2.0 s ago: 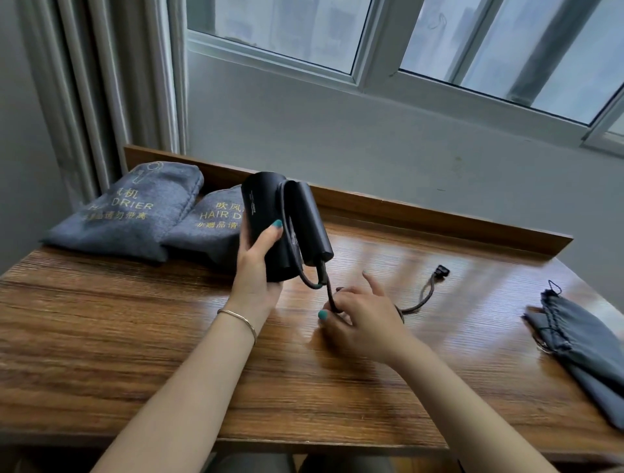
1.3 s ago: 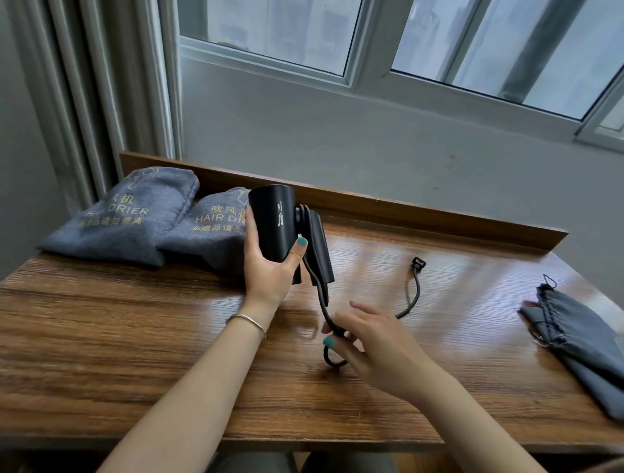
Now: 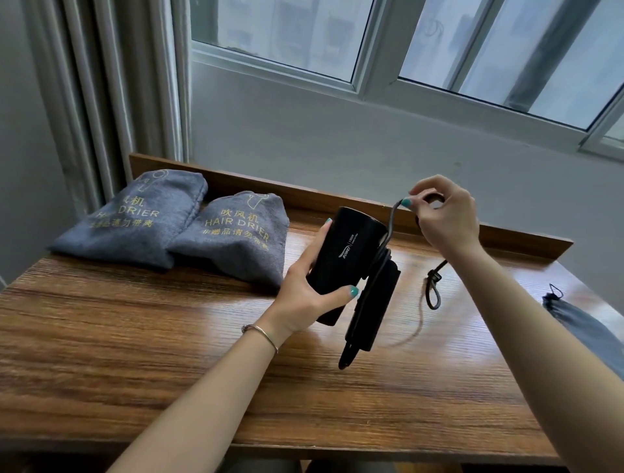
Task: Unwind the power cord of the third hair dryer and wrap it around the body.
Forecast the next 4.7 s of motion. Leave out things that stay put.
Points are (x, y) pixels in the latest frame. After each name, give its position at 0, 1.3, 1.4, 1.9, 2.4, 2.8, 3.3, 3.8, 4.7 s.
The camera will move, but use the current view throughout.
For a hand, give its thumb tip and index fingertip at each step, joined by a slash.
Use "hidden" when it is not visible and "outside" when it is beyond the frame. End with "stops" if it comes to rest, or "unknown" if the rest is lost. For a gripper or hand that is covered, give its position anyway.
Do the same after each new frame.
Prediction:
black hair dryer with power cord: (359, 268) (303, 233) (282, 229) (298, 238) (327, 256) (343, 259) (344, 258) (314, 239) (299, 238)
left hand: (350, 288)/(331, 224) (306, 241)/(276, 210) (288, 234)/(255, 210) (307, 249)/(261, 212) (329, 266)/(296, 217) (340, 277)/(316, 218) (339, 272)/(317, 215) (308, 247)/(297, 213) (307, 245)/(263, 214)
right hand: (405, 195)/(408, 196) (333, 356)/(324, 331) (328, 382)/(322, 356) (333, 361)/(364, 376) (416, 222)/(416, 235) (413, 167)/(405, 177) (384, 210)/(386, 214) (334, 263)/(335, 262) (294, 342)/(310, 319)

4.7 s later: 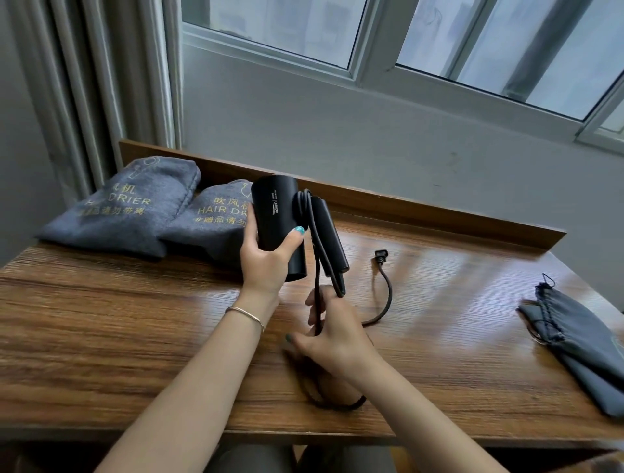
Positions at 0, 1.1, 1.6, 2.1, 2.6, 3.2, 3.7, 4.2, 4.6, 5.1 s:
black hair dryer with power cord: (294, 226) (357, 263) (349, 253) (318, 229) (308, 225) (304, 231) (354, 259) (358, 258) (346, 246) (315, 230)
left hand: (303, 233)/(257, 202) (349, 281)/(334, 217) (342, 266)/(318, 208) (311, 240)/(298, 207) (304, 231)/(287, 202) (310, 239)/(264, 201) (356, 276)/(328, 213) (353, 272)/(327, 212) (340, 258)/(314, 209) (310, 233)/(286, 204)
right hand: (289, 330)/(306, 307) (395, 182)/(396, 183) (378, 213)/(390, 230) (349, 256)/(339, 246) (326, 282)/(331, 303) (335, 306)/(325, 289) (374, 205)/(377, 206) (394, 205)/(402, 210) (381, 234)/(378, 223) (337, 254)/(339, 226)

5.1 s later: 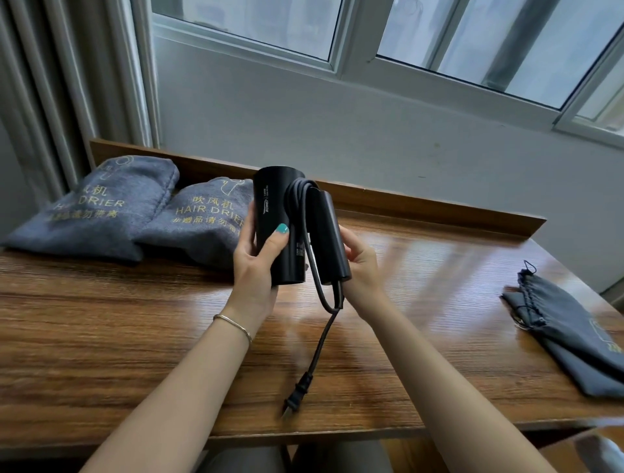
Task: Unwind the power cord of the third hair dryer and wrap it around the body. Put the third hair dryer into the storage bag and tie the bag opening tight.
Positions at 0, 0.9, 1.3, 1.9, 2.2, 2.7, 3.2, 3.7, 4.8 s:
black hair dryer with power cord: (296, 226) (289, 228) (337, 254) (337, 253) (323, 247) (326, 252) (452, 289) (615, 371) (454, 311)
grey drawstring storage bag: (565, 328) (565, 328) (565, 328) (565, 328) (565, 328) (565, 328) (565, 328) (573, 302) (387, 295)
left hand: (291, 230)/(266, 201) (296, 240)/(252, 191) (332, 270)/(308, 207) (331, 266)/(303, 212) (321, 259)/(290, 208) (326, 264)/(293, 213) (427, 277)/(432, 242) (539, 339)/(549, 319) (339, 331)/(365, 287)
right hand: (321, 250)/(322, 222) (303, 313)/(294, 317) (378, 205)/(370, 207) (363, 243)/(357, 228) (347, 262)/(337, 262) (358, 264)/(331, 263) (487, 304)/(453, 314) outside/(622, 396) (489, 319)/(464, 336)

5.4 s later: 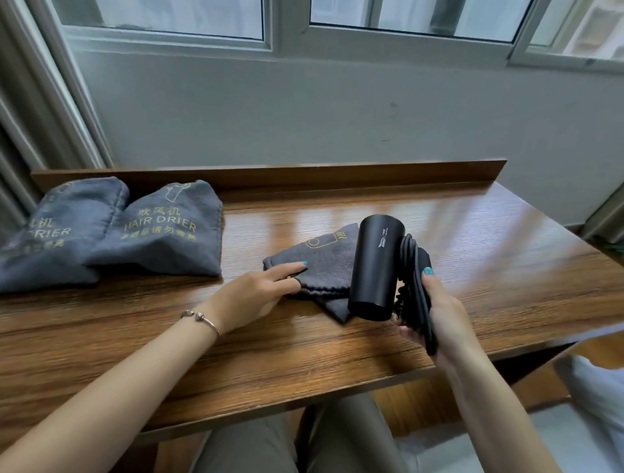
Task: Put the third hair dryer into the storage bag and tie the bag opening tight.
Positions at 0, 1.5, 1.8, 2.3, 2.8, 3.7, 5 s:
black hair dryer with power cord: (389, 270) (406, 315) (399, 329) (350, 338) (334, 321) (345, 277) (316, 282)
grey drawstring storage bag: (320, 265) (309, 248) (308, 245) (307, 237) (310, 228) (305, 217) (299, 240)
left hand: (285, 291)/(297, 293) (302, 302)/(306, 301) (319, 289)/(313, 286) (297, 274)/(311, 267) (287, 274)/(323, 245) (288, 281)/(317, 224) (275, 284)/(324, 249)
right hand: (422, 268)/(400, 289) (442, 310)/(424, 336) (436, 330)/(415, 351) (383, 330)/(367, 357) (363, 315)/(357, 336) (366, 273)/(361, 285) (321, 270)/(315, 254)

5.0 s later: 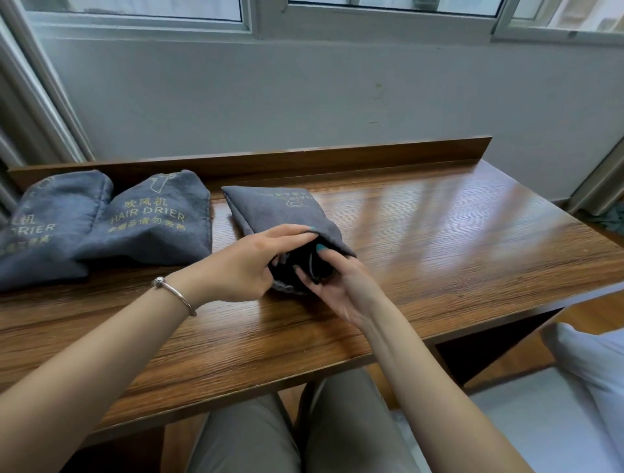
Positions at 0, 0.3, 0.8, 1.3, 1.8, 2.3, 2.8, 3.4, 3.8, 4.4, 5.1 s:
grey drawstring storage bag: (288, 222) (281, 228) (282, 229) (267, 197) (289, 152) (302, 232) (299, 228) (299, 238) (300, 247) (297, 245) (289, 236)
left hand: (267, 267)/(314, 231) (245, 284)/(288, 243) (251, 278)/(263, 246) (189, 92)/(213, 62) (232, 129)/(246, 94) (268, 301)/(286, 255) (301, 282)/(301, 239) (285, 289)/(298, 252) (262, 298)/(260, 275) (244, 292)/(247, 298) (314, 271)/(311, 269)
right hand: (312, 251)/(306, 237) (298, 254)/(305, 269) (337, 260)/(326, 248) (354, 106)/(331, 77) (357, 120)/(342, 96) (368, 268)/(359, 258) (310, 278)/(341, 272) (343, 278)/(343, 281) (393, 291)/(392, 300) (378, 255)/(378, 257) (325, 264)/(316, 266)

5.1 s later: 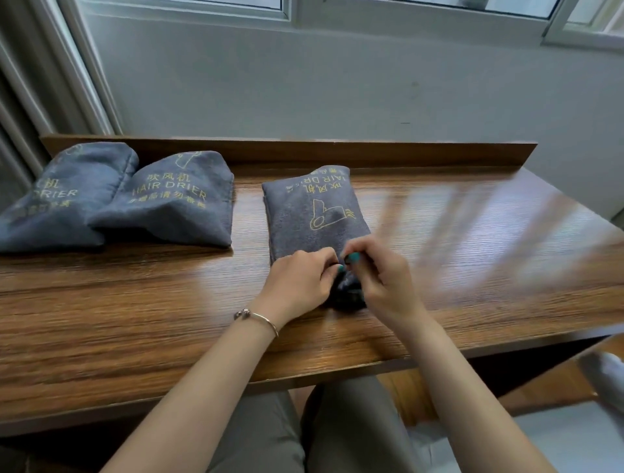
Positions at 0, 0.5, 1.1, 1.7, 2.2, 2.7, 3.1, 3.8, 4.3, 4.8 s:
grey drawstring storage bag: (314, 222) (315, 220) (323, 223) (323, 222) (325, 220) (324, 222) (324, 225) (322, 224) (325, 230) (328, 229)
left hand: (337, 263)/(334, 262) (335, 252)/(338, 264) (328, 252)/(332, 265) (324, 263)/(337, 257) (327, 254)/(338, 247) (329, 264)/(337, 257) (315, 260)/(325, 257) (325, 263)/(335, 262) (272, 286)/(279, 288) (270, 257)/(275, 264)
right hand: (352, 255)/(342, 255) (355, 258)/(342, 246) (346, 261)/(335, 246) (333, 269)/(339, 266) (337, 263)/(346, 260) (344, 266)/(345, 258) (331, 276)/(327, 276) (349, 271)/(342, 261) (391, 266)/(393, 258) (403, 262)/(408, 260)

